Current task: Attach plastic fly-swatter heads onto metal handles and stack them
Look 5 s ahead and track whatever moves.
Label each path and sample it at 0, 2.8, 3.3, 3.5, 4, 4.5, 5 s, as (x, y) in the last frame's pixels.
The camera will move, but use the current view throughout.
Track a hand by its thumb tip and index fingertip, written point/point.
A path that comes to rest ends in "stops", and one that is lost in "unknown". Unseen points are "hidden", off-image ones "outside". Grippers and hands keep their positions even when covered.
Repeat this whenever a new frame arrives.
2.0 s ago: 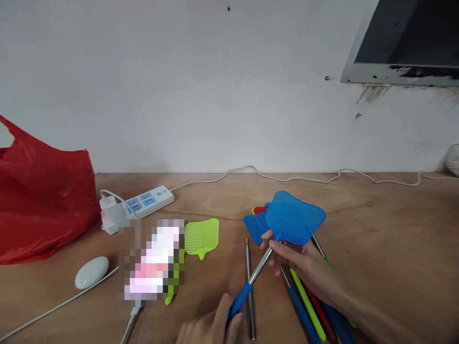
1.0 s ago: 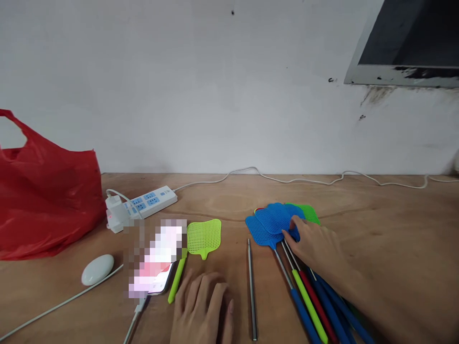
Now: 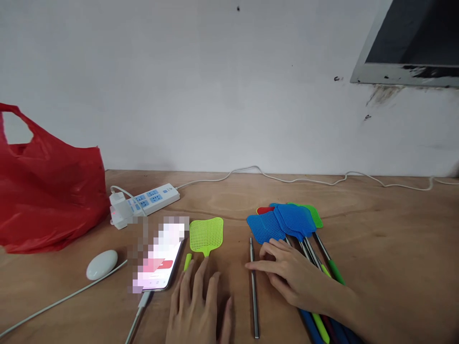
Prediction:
lime swatter head: (206, 235) (206, 235) (206, 235) (206, 235) (208, 233) (221, 242) (234, 258)
lime handle grip: (186, 266) hidden (248, 296) (291, 301) (320, 313) (321, 311) (318, 309)
metal rod: (254, 288) (270, 265) (266, 255) (286, 241) (282, 255) (282, 256) (280, 258)
right hand: (272, 272)/(246, 269) (262, 271)/(255, 278) (270, 244)/(261, 252) (285, 224)/(279, 237) (271, 234)/(267, 252) (270, 235)/(266, 254) (268, 238)/(265, 255)

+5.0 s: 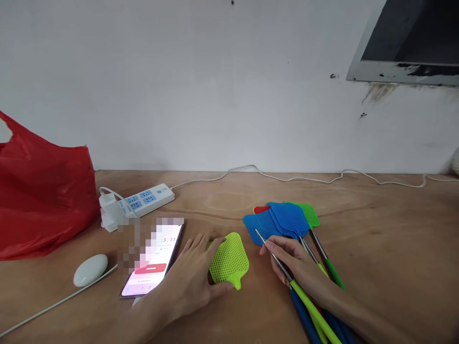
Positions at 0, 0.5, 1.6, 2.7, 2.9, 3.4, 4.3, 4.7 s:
lime swatter head: (229, 260) (227, 264) (218, 243) (280, 206) (302, 218) (295, 226) (305, 222) (299, 224)
lime handle grip: (316, 313) (316, 313) (332, 322) (270, 314) (224, 281) hidden hidden (218, 290)
metal rod: (277, 260) (277, 259) (274, 279) (274, 260) (258, 250) (252, 265) (256, 262) (249, 264)
left hand: (229, 284)/(231, 242) (228, 295)/(229, 236) (217, 234)/(217, 221) (220, 238)/(220, 249) (233, 254)/(230, 276) (247, 280)/(234, 305) (242, 279)/(226, 307) (236, 286)/(224, 304)
right hand: (265, 239)/(261, 257) (265, 239)/(262, 256) (255, 266)/(250, 276) (276, 232)/(272, 237) (272, 235)/(268, 236) (266, 242)/(261, 253) (268, 232)/(293, 252) (281, 229)/(288, 254)

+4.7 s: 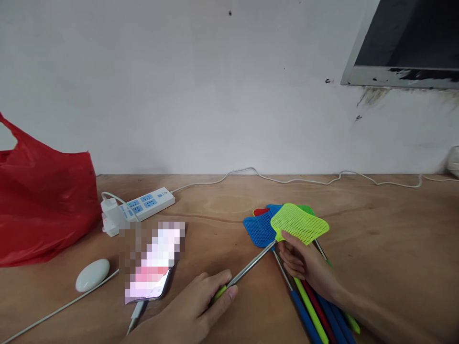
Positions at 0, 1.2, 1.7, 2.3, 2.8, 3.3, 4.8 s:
blue fly swatter: (274, 209) (274, 209) (274, 209) (274, 209) (292, 219) (291, 213) (282, 201)
lime swatter head: (298, 226) (295, 228) (287, 206) (270, 220) (269, 221) (269, 215) (264, 212)
lime handle grip: (219, 292) (234, 278) (250, 303) (313, 313) (316, 321) (311, 305) (304, 298)
metal rod: (250, 266) (254, 260) (268, 256) (290, 263) (284, 252) (283, 244) (282, 248)
green swatter head: (307, 209) (307, 209) (307, 209) (307, 209) (307, 209) (307, 209) (311, 196)
metal rod: (321, 250) (321, 250) (321, 250) (321, 250) (321, 250) (321, 250) (325, 223)
green handle grip: (331, 274) (331, 274) (331, 274) hidden hidden hidden (352, 273)
left hand: (237, 288)/(226, 307) (240, 282)/(236, 299) (242, 276)/(229, 308) (237, 283)/(228, 302) (237, 286)/(232, 300) (237, 288)/(233, 302) (236, 292)/(233, 303)
right hand: (281, 231)/(288, 255) (275, 231)/(282, 259) (274, 230)/(270, 240) (276, 234)/(290, 249) (271, 249)/(274, 219) (279, 239)/(272, 218) (314, 216)/(318, 219)

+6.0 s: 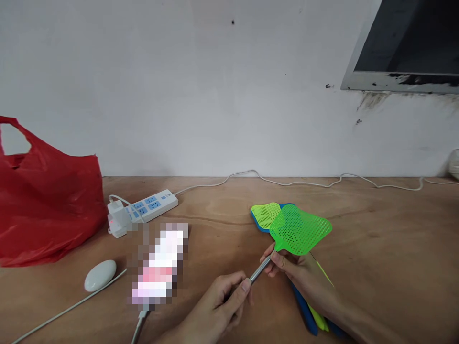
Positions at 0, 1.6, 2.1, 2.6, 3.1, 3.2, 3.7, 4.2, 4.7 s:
green swatter head: (298, 230) hidden (291, 229) (290, 233) (297, 217) (294, 217) (305, 219) (298, 227) (281, 250)
metal rod: (260, 269) (259, 256) (252, 266) (253, 265) (270, 255) (267, 257) (272, 253) (262, 262) (246, 281)
green handle grip: hidden (228, 285) (230, 288) (226, 293) (247, 298) (244, 299) (246, 289) (241, 286) (232, 297)
left hand: (255, 280)/(250, 306) (242, 281)/(241, 299) (244, 283)/(240, 301) (248, 279)/(239, 309) (254, 284)/(241, 311) (257, 291)/(239, 314) (252, 277)/(241, 314) (253, 280)/(243, 302) (252, 277)/(248, 304)

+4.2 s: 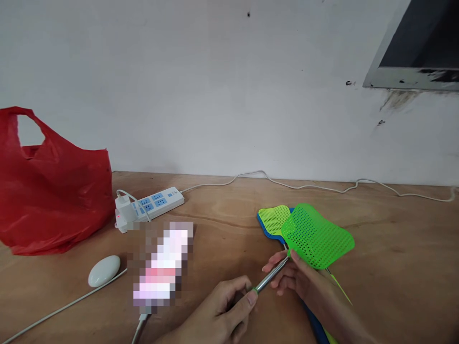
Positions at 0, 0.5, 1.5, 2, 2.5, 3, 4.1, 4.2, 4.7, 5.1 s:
green swatter head: (316, 237) (294, 261) (282, 243) (214, 256) stops
metal rod: (273, 273) (254, 293) (240, 294) (238, 300) (240, 301) (236, 297) (271, 294) (273, 294) (272, 300) (272, 303)
green handle grip: (247, 297) (237, 309) (213, 337) outside outside (208, 338) hidden hidden hidden hidden
left hand: (262, 292)/(249, 314) (261, 289)/(254, 317) (254, 278)/(247, 305) (254, 282)/(247, 310) (255, 287)/(247, 313) (249, 285)/(251, 300) (265, 308)/(259, 327) (267, 308)/(261, 328) (271, 312)/(251, 337) (271, 307)/(249, 342)
right hand: (291, 249)/(275, 258) (278, 273)/(286, 293) (290, 236)/(297, 255) (290, 255)/(286, 257) (286, 271)/(282, 272) (282, 260)/(271, 260) (271, 295)/(270, 296) (271, 295)/(271, 298) (272, 299)/(271, 303) (271, 303)/(269, 307)

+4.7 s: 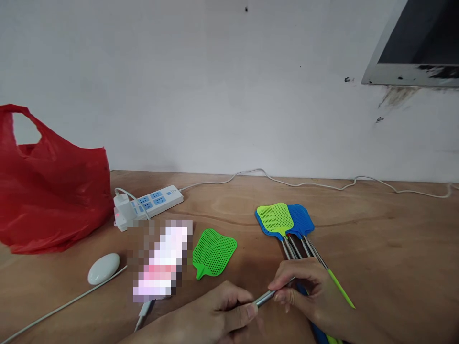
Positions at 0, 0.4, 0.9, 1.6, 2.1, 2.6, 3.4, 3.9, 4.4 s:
green swatter head: (214, 253) (214, 253) (214, 253) (214, 253) (217, 250) (216, 248) (210, 241) stops
metal rod: (270, 294) (270, 298) (266, 301) (272, 280) (283, 253) (281, 257) (278, 260) stops
left hand: (269, 305)/(250, 331) (269, 302)/(248, 335) (266, 299)/(243, 330) (259, 290)/(246, 329) (214, 267)/(224, 261) (220, 274)/(231, 257) (198, 267)/(213, 246) (213, 281)/(224, 250) (225, 273)/(222, 248)
right hand: (270, 293)/(270, 298) (269, 298)/(267, 301) (269, 299)/(265, 304) (281, 275)/(279, 278) (299, 236)/(299, 240) (297, 241)/(297, 243) (295, 243)/(296, 249) stops

